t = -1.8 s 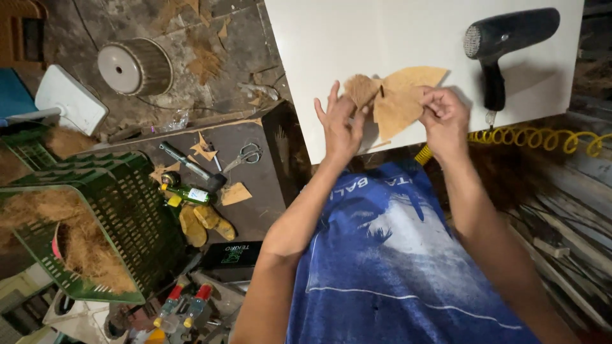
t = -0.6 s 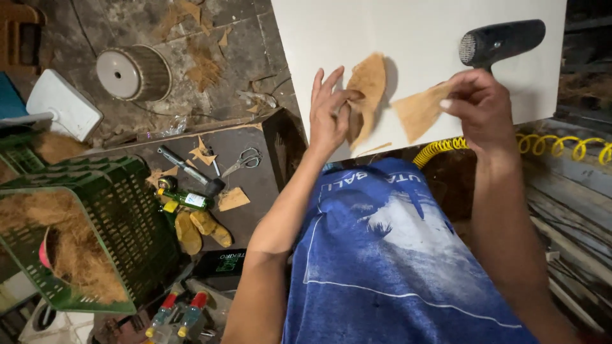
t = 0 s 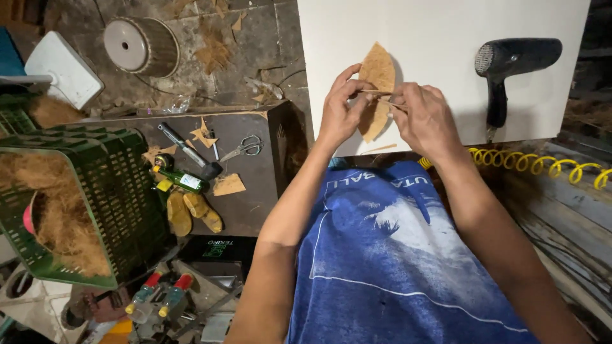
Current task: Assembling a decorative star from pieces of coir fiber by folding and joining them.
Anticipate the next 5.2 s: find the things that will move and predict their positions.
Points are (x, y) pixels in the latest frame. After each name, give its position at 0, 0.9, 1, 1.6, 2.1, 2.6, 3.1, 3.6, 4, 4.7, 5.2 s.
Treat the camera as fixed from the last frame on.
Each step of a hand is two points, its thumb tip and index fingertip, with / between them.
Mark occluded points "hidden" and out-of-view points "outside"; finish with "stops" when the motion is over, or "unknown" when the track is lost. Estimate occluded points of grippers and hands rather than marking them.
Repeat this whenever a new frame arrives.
folded coir fiber star assembly: (376, 91) (389, 92) (386, 90) (377, 91) (372, 96) (367, 99) (364, 109) (368, 105) (368, 96) (377, 107) (378, 108)
single folded coir fiber petal: (395, 105) (411, 98) (414, 102) (441, 90) (429, 95) (411, 96) (403, 104) (405, 100) (406, 98) (412, 115) (412, 118)
left hand: (370, 94)/(371, 87) (379, 92)/(373, 77) (377, 92)/(368, 79) (363, 106)/(357, 97) (362, 107)/(358, 98) (364, 140)/(355, 111) (357, 140)/(358, 144) (359, 117)/(363, 111) (364, 121)/(365, 115) (360, 116)/(371, 108) (360, 117)/(370, 110)
right hand: (389, 112)/(396, 95) (408, 101)/(409, 87) (426, 93)/(421, 91) (466, 106)/(465, 108) (447, 88)/(441, 99) (401, 110)/(417, 114) (395, 113)/(408, 108) (393, 107)/(389, 107) (394, 106)/(402, 118) (399, 123)/(407, 123) (397, 127)/(407, 123)

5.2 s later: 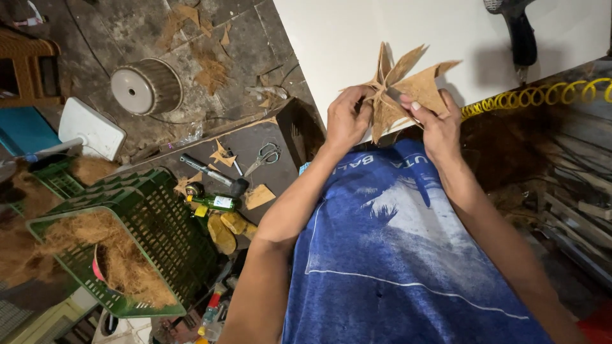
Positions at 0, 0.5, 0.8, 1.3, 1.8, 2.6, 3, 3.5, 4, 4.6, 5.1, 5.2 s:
folded coir fiber star assembly: (383, 88) (382, 87) (379, 84) (371, 81) (367, 76) (365, 78) (366, 78) (361, 68) (354, 102) (374, 92) (397, 76) (400, 73)
single folded coir fiber petal: (424, 88) (418, 91) (416, 89) (399, 99) (402, 95) (401, 90) (413, 79) (406, 55) (374, 89) hidden hidden hidden
left hand: (367, 103)/(375, 93) (366, 99)/(373, 91) (367, 100)/(375, 92) (364, 100)/(371, 93) (362, 102)/(367, 95) (362, 101)/(365, 95) (366, 97)/(362, 98) (361, 92)/(361, 86) (349, 88)/(354, 88) (357, 90)/(360, 83) (383, 100)/(374, 89) (386, 99)/(373, 87)
right hand: (409, 103)/(419, 96) (403, 105)/(414, 104) (397, 103)/(409, 104) (389, 133)/(391, 113) (401, 105)/(407, 110) (400, 104)/(410, 114) (414, 94)/(426, 76) (411, 59)/(423, 32) (375, 69)/(369, 64) (396, 89)/(402, 91) (403, 84)/(423, 86) (405, 83)/(428, 86)

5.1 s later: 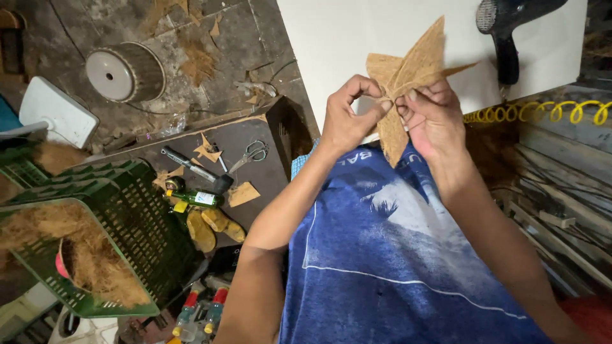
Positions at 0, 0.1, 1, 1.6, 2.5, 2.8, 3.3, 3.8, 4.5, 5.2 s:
folded coir fiber star assembly: (402, 84) (405, 82) (404, 84) (407, 82) (403, 88) (403, 89) (402, 84) (398, 83) (396, 85) (381, 73)
left hand: (388, 106)/(380, 95) (391, 105)/(380, 93) (396, 100)/(392, 88) (399, 105)/(402, 87) (404, 111)/(403, 104) (405, 111)/(404, 103) (399, 105)/(400, 96) (392, 105)/(397, 94) (388, 104)/(395, 95) (372, 88)/(373, 79)
right hand: (405, 92)/(425, 96) (408, 91)/(429, 96) (432, 84)/(506, 51) (433, 81)/(416, 89) (444, 94)/(412, 104) (432, 91)/(410, 102) (415, 92)/(416, 94) (413, 94)/(408, 88) (416, 87)/(400, 89) (392, 78)/(389, 67)

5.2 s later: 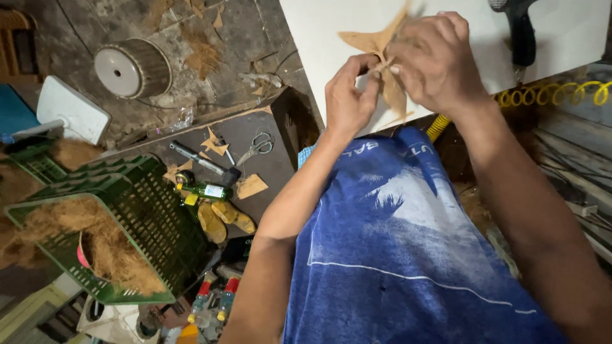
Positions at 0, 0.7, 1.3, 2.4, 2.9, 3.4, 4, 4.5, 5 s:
folded coir fiber star assembly: (382, 57) (353, 62) (354, 62) (356, 61) (357, 60) (363, 56) (371, 75) (385, 108) (383, 110)
single folded coir fiber petal: hidden (405, 65) (412, 54) (378, 48) (404, 51) (441, 21) (443, 10) (413, 52) (404, 67)
left hand: (373, 74)/(375, 64) (351, 77)/(345, 58) (352, 76)/(341, 56) (355, 77)/(345, 57) (350, 76)/(343, 55) (337, 69)/(336, 63) (348, 75)/(363, 74) (372, 95)/(382, 101) (356, 95)/(370, 95)
right hand: (394, 62)/(391, 51) (442, 71)/(429, 47) (427, 64)/(429, 50) (399, 61)/(387, 56) (435, 52)/(424, 50) (452, 45)/(454, 36) (464, 42)/(459, 28) (423, 66)/(421, 57) (428, 85)/(420, 75)

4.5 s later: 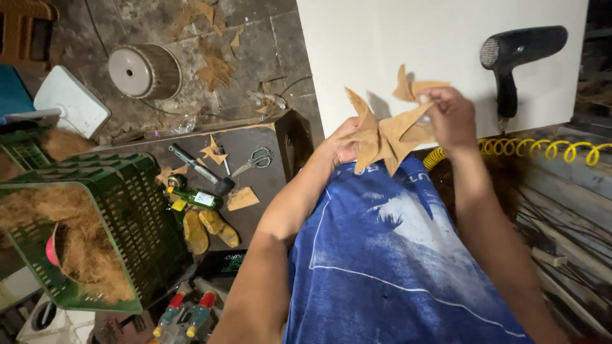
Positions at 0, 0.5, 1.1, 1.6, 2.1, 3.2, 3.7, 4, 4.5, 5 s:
folded coir fiber star assembly: (382, 136) (380, 137) (389, 132) (381, 138) (386, 139) (395, 132) (410, 128) (414, 117) (405, 117) (394, 118)
single folded coir fiber petal: (413, 88) (404, 101) (429, 86) (400, 110) (409, 107) (420, 103) hidden hidden hidden hidden
left hand: (371, 123)/(381, 129) (358, 120)/(371, 122) (368, 113)/(382, 119) (375, 114)/(390, 120) (383, 121)/(394, 116) (384, 119)/(392, 109) (383, 128)/(390, 115) (372, 117)/(383, 101) (389, 93)/(392, 86) (373, 105)/(374, 102)
right hand: (420, 101)/(419, 93) (423, 118)/(417, 109) (437, 108)/(440, 96) (417, 123)/(410, 120) (419, 118)/(415, 114) (444, 107)/(449, 90) (434, 103)/(441, 84) (427, 97)/(429, 77) (414, 94)/(414, 81) (404, 107)/(412, 103)

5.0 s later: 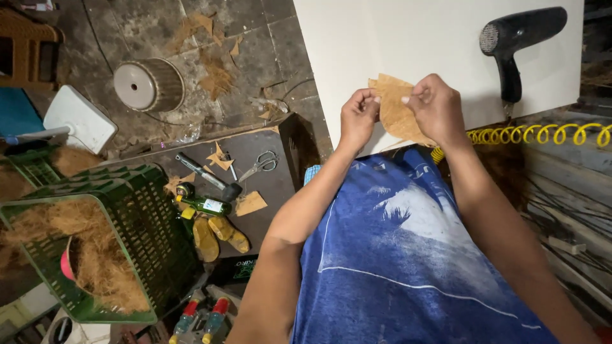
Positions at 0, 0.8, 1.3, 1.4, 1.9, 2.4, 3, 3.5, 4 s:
folded coir fiber star assembly: (399, 110) (396, 112) (397, 111) (397, 111) (393, 105) (370, 107) (372, 108) (374, 103) (379, 104)
left hand: (377, 99)/(379, 96) (375, 105)/(379, 96) (376, 105)/(382, 96) (378, 110)/(381, 95) (381, 106)/(379, 100) (361, 130)/(359, 121) (362, 136)/(359, 132) (368, 123)/(371, 117) (375, 115)/(381, 112)
right hand: (408, 98)/(416, 94) (402, 101)/(401, 92) (404, 100)/(403, 95) (404, 100)/(402, 96) (421, 97)/(423, 83) (396, 129)/(393, 116) (384, 137)/(377, 129) (391, 128)/(384, 121) (403, 118)/(396, 112)

